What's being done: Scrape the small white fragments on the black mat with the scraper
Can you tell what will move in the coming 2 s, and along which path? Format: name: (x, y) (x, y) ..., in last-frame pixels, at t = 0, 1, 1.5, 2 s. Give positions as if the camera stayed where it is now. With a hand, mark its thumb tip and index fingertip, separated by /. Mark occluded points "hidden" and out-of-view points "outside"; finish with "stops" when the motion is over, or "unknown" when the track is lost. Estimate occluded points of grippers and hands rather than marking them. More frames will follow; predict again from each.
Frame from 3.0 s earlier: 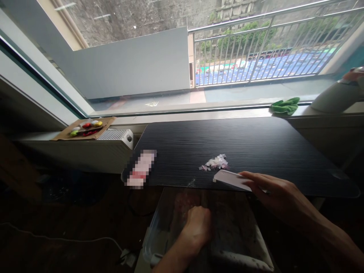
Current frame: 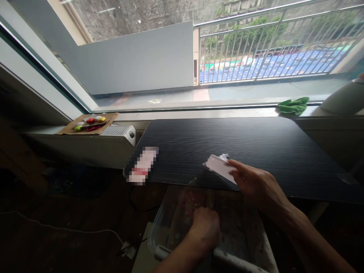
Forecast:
white plastic scraper: (222, 168) (224, 174) (225, 181) (222, 183)
right hand: (236, 171)/(226, 161) (236, 176)/(227, 167) (237, 181)/(228, 172) (234, 180)/(225, 170)

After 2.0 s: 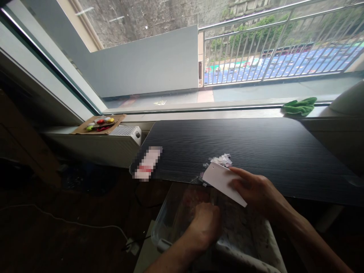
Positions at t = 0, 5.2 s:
clear plastic bin: (216, 229) (216, 216)
left hand: (217, 223)/(216, 220) (225, 230)/(222, 224)
right hand: (234, 179)/(226, 169) (244, 188)/(235, 178)

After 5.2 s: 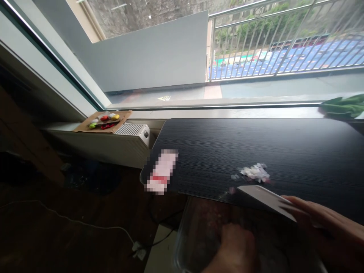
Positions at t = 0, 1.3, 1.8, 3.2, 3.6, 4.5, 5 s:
white plastic scraper: (266, 200) (260, 203) (272, 208) outside outside (282, 182) (282, 179)
clear plastic bin: (245, 239) (248, 257) (245, 257) (239, 259) (239, 261) (235, 256) (235, 256)
pile of small white fragments: (254, 173) (254, 173) (254, 173) (254, 173) (254, 173) (245, 174) (247, 175)
left hand: (261, 261)/(254, 250) (257, 255)/(249, 249) (249, 256)/(245, 249) (243, 246)/(238, 232) (240, 250)/(237, 237) (238, 244)/(237, 239) (238, 241)/(236, 237)
right hand: (297, 216)/(284, 201) (278, 206)/(261, 191) (298, 213)/(279, 194) outside outside (305, 189)/(287, 177) (305, 186)/(287, 176)

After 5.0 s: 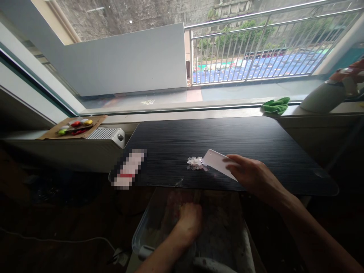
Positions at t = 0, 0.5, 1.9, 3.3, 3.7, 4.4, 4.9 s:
white plastic scraper: (220, 163) (234, 178) (220, 181) (222, 170) (218, 166) (226, 171) (232, 177)
clear plastic bin: (193, 231) (193, 232) (211, 235) (193, 235) (190, 234) stops
left hand: (195, 219)/(197, 217) (195, 219)/(196, 218) (213, 228)/(212, 222) (192, 223)/(193, 222) stops
right hand: (231, 165)/(223, 160) (245, 177)/(235, 173) (232, 181)/(224, 177) (232, 171)/(226, 165) (229, 166)/(222, 161) (235, 170)/(228, 167) (241, 174)/(231, 171)

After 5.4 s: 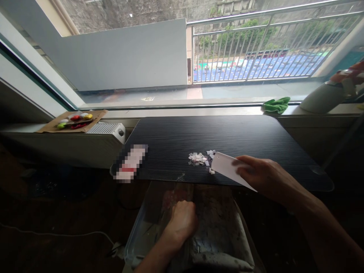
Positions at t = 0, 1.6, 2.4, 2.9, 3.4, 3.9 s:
white plastic scraper: (231, 169) (235, 172) (236, 182) (230, 166) (234, 171) (236, 173)
right hand: (239, 167)/(230, 165) (246, 172)/(237, 170) (243, 181)/(236, 178) (238, 166)/(232, 163) (243, 171)/(236, 169) (243, 172)/(236, 170)

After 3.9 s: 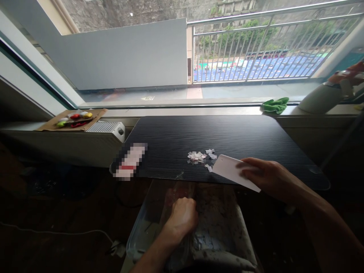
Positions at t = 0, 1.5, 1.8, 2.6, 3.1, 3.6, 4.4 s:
white plastic scraper: (234, 171) (236, 179) (228, 166) (227, 165) (228, 168) (230, 172) (224, 174)
clear plastic bin: (192, 224) (190, 225) (202, 226) stops
left hand: (191, 212)/(192, 213) (189, 212)/(192, 214) (200, 216)/(201, 214) stops
right hand: (241, 171)/(235, 169) (243, 179)/(237, 176) (236, 166)/(230, 163) (236, 164)/(230, 161) (236, 164)/(230, 162) (237, 169)/(231, 166) (231, 172)/(225, 169)

